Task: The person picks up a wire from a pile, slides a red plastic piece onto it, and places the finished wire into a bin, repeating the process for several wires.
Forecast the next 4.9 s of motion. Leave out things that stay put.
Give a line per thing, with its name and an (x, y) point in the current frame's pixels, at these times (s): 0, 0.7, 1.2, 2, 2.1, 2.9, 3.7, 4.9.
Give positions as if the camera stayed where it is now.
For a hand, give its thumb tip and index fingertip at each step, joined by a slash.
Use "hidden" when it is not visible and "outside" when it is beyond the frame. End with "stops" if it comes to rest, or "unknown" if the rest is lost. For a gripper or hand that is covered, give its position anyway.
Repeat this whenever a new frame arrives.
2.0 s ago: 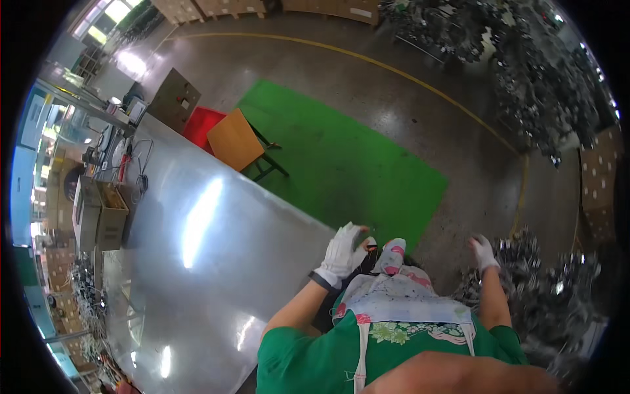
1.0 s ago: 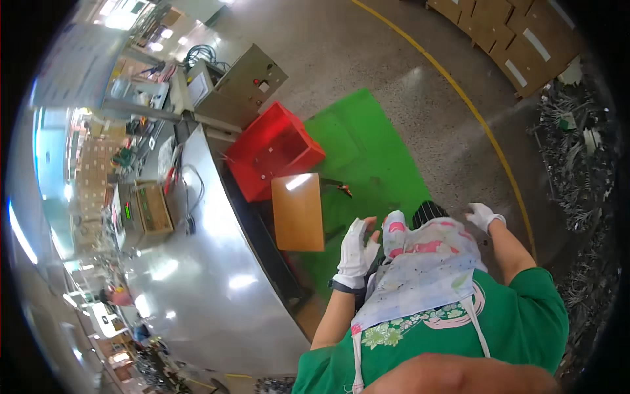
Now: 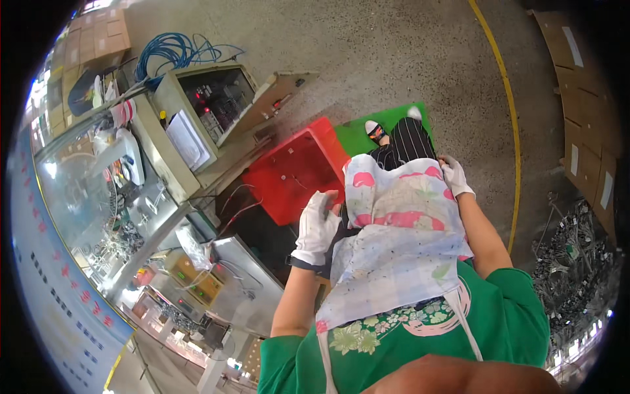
thermostat with silver wire: hidden hidden hidden hidden hidden hidden (118, 207) (97, 195)
left hand: (339, 207)/(336, 193) (344, 34)/(340, 30) outside outside (144, 9)/(144, 13) (87, 112)/(88, 113) (100, 173)/(103, 174) (100, 183)/(101, 187)
right hand: (440, 160)/(440, 157) (453, 64)/(453, 70) outside outside outside (108, 71)/(109, 73) (114, 205)/(117, 208) (93, 207)/(97, 208)

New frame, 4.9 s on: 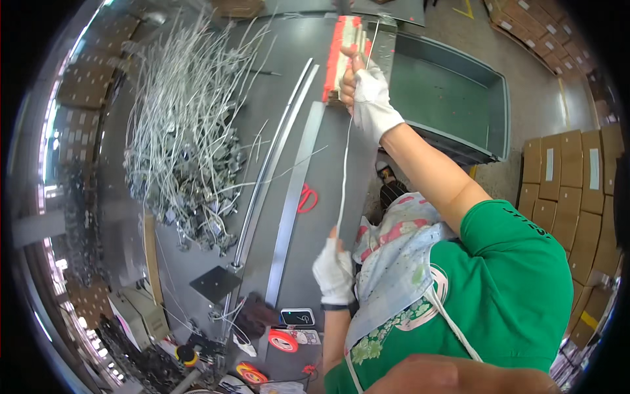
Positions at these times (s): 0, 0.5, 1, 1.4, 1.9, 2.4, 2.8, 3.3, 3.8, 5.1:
thermostat with silver wire: (345, 172) (378, 118) (381, 103) (383, 112) (384, 110) (380, 106) (375, 116) (410, 91) (453, 92) (444, 71)
left hand: (343, 245)/(337, 225) (376, 141)/(374, 128) (381, 128)/(379, 113) (383, 131)/(381, 117) (384, 131)/(382, 119) (382, 124)/(379, 113) (375, 140)/(372, 127) (400, 115)/(402, 105) (218, 218)/(205, 218) (373, 247)/(374, 249)
right hand: (361, 53)/(346, 54) (380, 67)/(380, 66) (361, 60)/(361, 68) (372, 60)/(372, 64) (389, 97)/(392, 95) (389, 86)/(395, 72) (380, 98)/(393, 76) (411, 71)/(426, 51) (484, 72)/(488, 75) (404, 211)/(393, 200)

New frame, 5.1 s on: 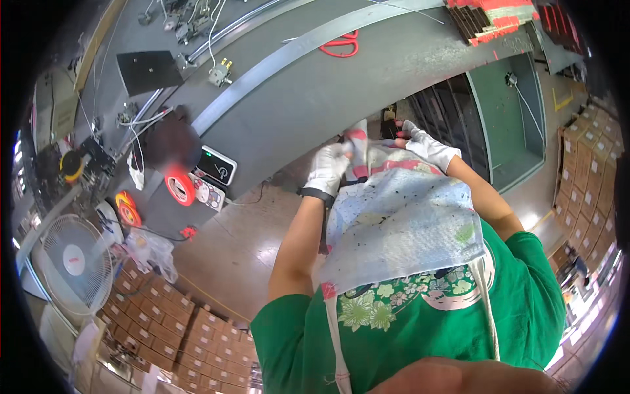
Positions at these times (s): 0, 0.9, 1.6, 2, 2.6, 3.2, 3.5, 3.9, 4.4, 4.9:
thermostat with silver wire: (213, 34) (213, 34) (213, 34) (213, 34) (213, 34) (213, 34) (199, 45) (272, 95) (453, 55) (498, 63)
left hand: (347, 148)/(341, 150) (358, 186)/(358, 179) (350, 187)/(333, 178) (351, 202)/(352, 196) (356, 200)/(348, 196) (250, 119)/(227, 107) (225, 72)/(205, 60) (309, 176)/(297, 161) (379, 108)/(378, 72) (462, 71)/(470, 64)
right hand: (399, 143)/(396, 124) (435, 137)/(419, 126) (364, 173)/(330, 154) (412, 130)/(393, 108) (462, 152)/(442, 112) (431, 97)/(438, 58) (392, 82)/(402, 42) (278, 117)/(270, 88) (471, 27)/(455, 18) (503, 49)/(492, 44)

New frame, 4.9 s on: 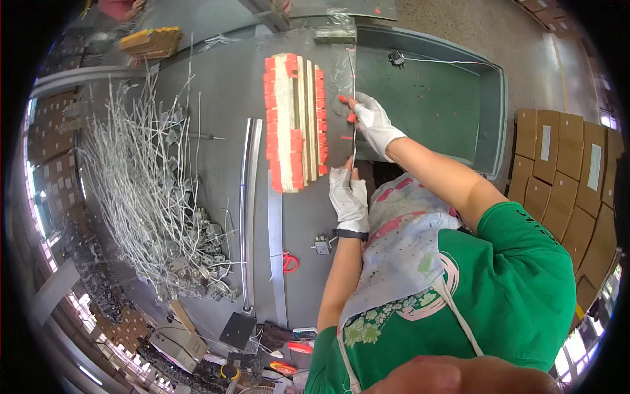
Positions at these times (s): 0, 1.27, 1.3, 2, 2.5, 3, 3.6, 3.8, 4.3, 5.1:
thermostat with silver wire: (354, 146) (349, 158) (350, 160) (329, 210) (323, 244) (426, 144) (453, 102) stops
thermostat with silver wire: hidden hidden hidden hidden hidden hidden (182, 326) (173, 349) (191, 345) (211, 350)
left hand: (354, 172)/(351, 157) (353, 171)/(346, 149) (353, 174)/(345, 151) (334, 237)/(322, 222) (320, 265)/(313, 258) (255, 266)/(234, 261) (189, 306)/(197, 301) (181, 312)/(181, 307) (186, 316)/(185, 312) (206, 303)/(213, 288)
right hand: (349, 98)/(343, 100) (357, 146)/(361, 128) (357, 148)/(361, 129) (337, 215)/(343, 186) (323, 279)/(330, 247) (453, 94)/(456, 83) (480, 94)/(483, 91) (458, 126)/(467, 115) (444, 164)/(457, 147) (357, 222)/(359, 195)

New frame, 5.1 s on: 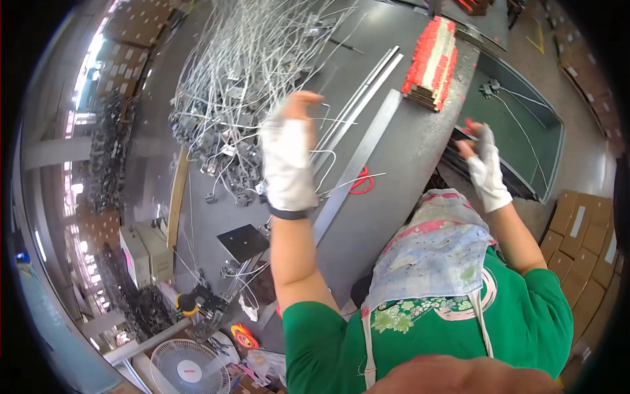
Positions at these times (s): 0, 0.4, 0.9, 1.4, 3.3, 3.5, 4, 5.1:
thermostat with silver wire: (315, 103) (443, 134) (448, 117) (452, 115) (517, 111) (530, 116) stops
thermostat with silver wire: (333, 158) (333, 158) (333, 158) (333, 158) (316, 168) (278, 181) (387, 212) (434, 148)
thermostat with silver wire: hidden hidden hidden hidden hidden hidden (324, 135) (323, 161)
left hand: (305, 108)/(318, 107) (427, 164)/(432, 152) (448, 138)/(445, 124) (446, 127)/(449, 115) (318, 188)/(313, 187) (289, 194)/(299, 198) (389, 243)/(397, 245) (404, 192)/(407, 188)
right hand: (463, 142)/(469, 122) (466, 82)/(453, 79) (459, 80)/(452, 82) (471, 102)/(467, 106) (519, 112)/(517, 113) (464, 121)/(465, 114) (345, 149)/(329, 173) (456, 78)/(445, 77)

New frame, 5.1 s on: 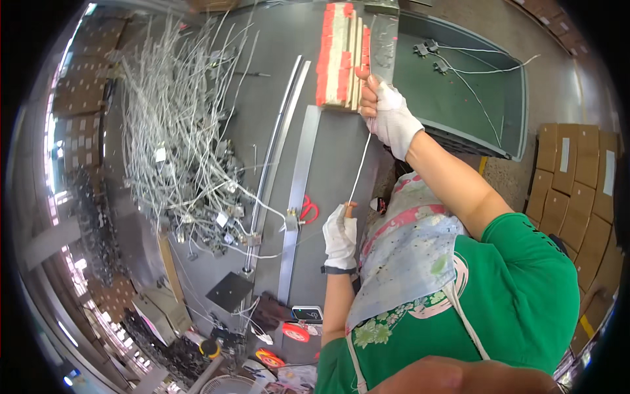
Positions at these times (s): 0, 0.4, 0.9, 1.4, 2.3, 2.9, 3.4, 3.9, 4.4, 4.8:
thermostat with silver wire: (360, 167) (382, 109) (389, 100) (387, 103) (377, 116) (370, 149) (378, 153) (474, 61) (462, 64) (462, 64)
left hand: (351, 210)/(353, 204) (378, 131)/(375, 123) (389, 118)/(386, 107) (386, 116)/(384, 107) (375, 139)/(373, 128) (367, 173)/(364, 158) (372, 174)/(372, 159) (335, 175)/(324, 161) (284, 217)/(278, 214) (283, 214)/(282, 210)
right hand: (371, 72)/(358, 74) (385, 48)/(376, 48) (385, 44)/(378, 46) (395, 92)/(393, 97) (385, 96)/(385, 98) (377, 126)/(369, 104) (386, 135)/(387, 104) (499, 54)/(504, 56) (368, 92)/(374, 89) (367, 93)/(371, 90)

